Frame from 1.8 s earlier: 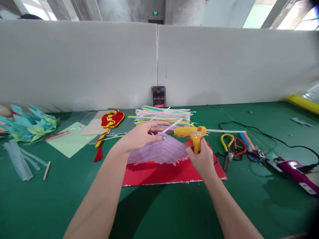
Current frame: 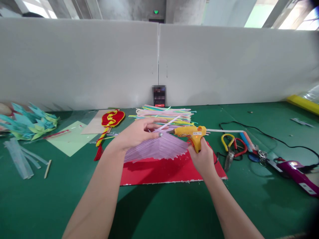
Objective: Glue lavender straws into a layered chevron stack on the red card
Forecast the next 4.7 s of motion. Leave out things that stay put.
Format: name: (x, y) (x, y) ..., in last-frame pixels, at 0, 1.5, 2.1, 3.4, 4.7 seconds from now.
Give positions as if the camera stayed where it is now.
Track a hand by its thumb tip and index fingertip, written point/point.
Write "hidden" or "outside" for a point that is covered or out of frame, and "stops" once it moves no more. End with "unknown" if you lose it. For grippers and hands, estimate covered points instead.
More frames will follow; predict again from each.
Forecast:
lavender straw chevron stack: (159, 147) (157, 146) (155, 144) (153, 143) (149, 141)
left hand: (160, 135)/(167, 121) (160, 134)/(165, 119) (157, 132)/(162, 118) (156, 132)/(161, 117) (152, 128)/(155, 114)

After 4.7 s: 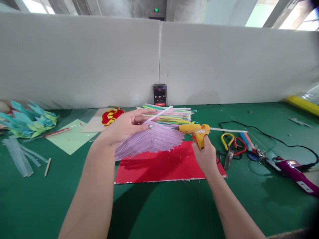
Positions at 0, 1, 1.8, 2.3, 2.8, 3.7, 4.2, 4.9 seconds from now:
yellow hot glue gun: (198, 131) (200, 132) (200, 132) (199, 132) (200, 132) (204, 132) (193, 139) (193, 139)
lavender straw chevron stack: (151, 139) (153, 141) (153, 141) (153, 141) (152, 140) (147, 137) (157, 147) (166, 158)
left hand: (153, 126)/(156, 112) (156, 129)/(160, 114) (156, 128)/(160, 113) (156, 128)/(160, 112) (155, 127)/(158, 111) (149, 125)/(152, 110) (159, 135)/(165, 118) (169, 145)/(177, 131)
right hand: (194, 142)/(197, 142) (193, 142)/(197, 139) (194, 141)/(196, 139) (194, 141)/(196, 139) (195, 142)/(197, 138) (196, 141)/(201, 140) (204, 136)/(201, 134) (192, 139)/(188, 139)

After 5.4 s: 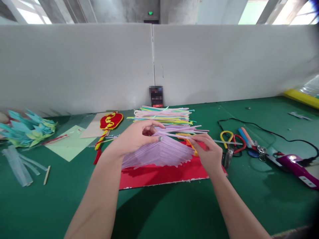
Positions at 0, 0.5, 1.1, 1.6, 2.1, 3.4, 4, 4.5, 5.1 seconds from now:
lavender straw chevron stack: (159, 151) (159, 148) (158, 147) stops
left hand: (160, 138)/(164, 130) (158, 135)/(162, 124) (157, 132)/(161, 121) (158, 131)/(159, 126) (157, 128)/(156, 130) (156, 128)/(155, 131) (156, 126)/(156, 129) (157, 130)/(157, 129) (157, 129)/(160, 124)

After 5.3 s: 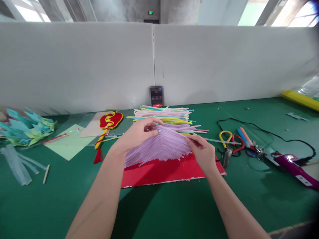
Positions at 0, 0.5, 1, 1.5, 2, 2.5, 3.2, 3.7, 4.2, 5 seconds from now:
lavender straw chevron stack: (159, 145) (160, 145) (159, 145) (160, 146) (160, 147) (161, 149) (161, 150) stops
left hand: (158, 132)/(163, 127) (159, 131)/(161, 128) (158, 133)/(162, 130) (159, 134)/(165, 130) (160, 134)/(165, 130) (162, 135)/(167, 134) (164, 137)/(170, 135) stops
right hand: (187, 140)/(185, 138) (187, 140)/(185, 139) (187, 140)/(184, 139) (186, 140)/(184, 139) (186, 141)/(183, 139) (184, 142)/(182, 141) (181, 146)/(179, 137) (181, 146)/(178, 141) (180, 145)/(180, 146) (180, 145)/(179, 142)

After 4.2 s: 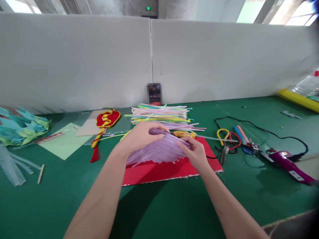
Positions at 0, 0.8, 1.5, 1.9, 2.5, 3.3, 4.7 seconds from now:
lavender straw chevron stack: (159, 149) (160, 150) (160, 151) (160, 151) (157, 150) (155, 148) (165, 130)
left hand: (162, 135)/(168, 134) (162, 135)/(169, 136) (164, 137)/(171, 137) (164, 137)/(170, 137) (158, 137)/(163, 132) (152, 128)/(152, 132) (154, 126)/(156, 131)
right hand: (178, 143)/(178, 144) (178, 143)/(177, 140) (178, 144)/(176, 139) (178, 144)/(176, 140) (178, 143)/(177, 143) (178, 143)/(177, 142) (184, 137)/(183, 135)

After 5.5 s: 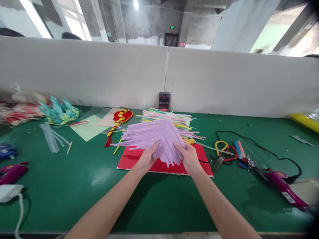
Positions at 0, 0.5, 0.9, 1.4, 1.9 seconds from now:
lavender straw chevron stack: (159, 137) (156, 140) (155, 140) (155, 144) (153, 142)
left hand: (159, 142)/(161, 141) (153, 149)/(164, 149) unknown
right hand: (175, 143)/(174, 141) (175, 142)/(173, 140) (172, 143)/(172, 142) (171, 148)/(170, 148) (177, 143)/(175, 145)

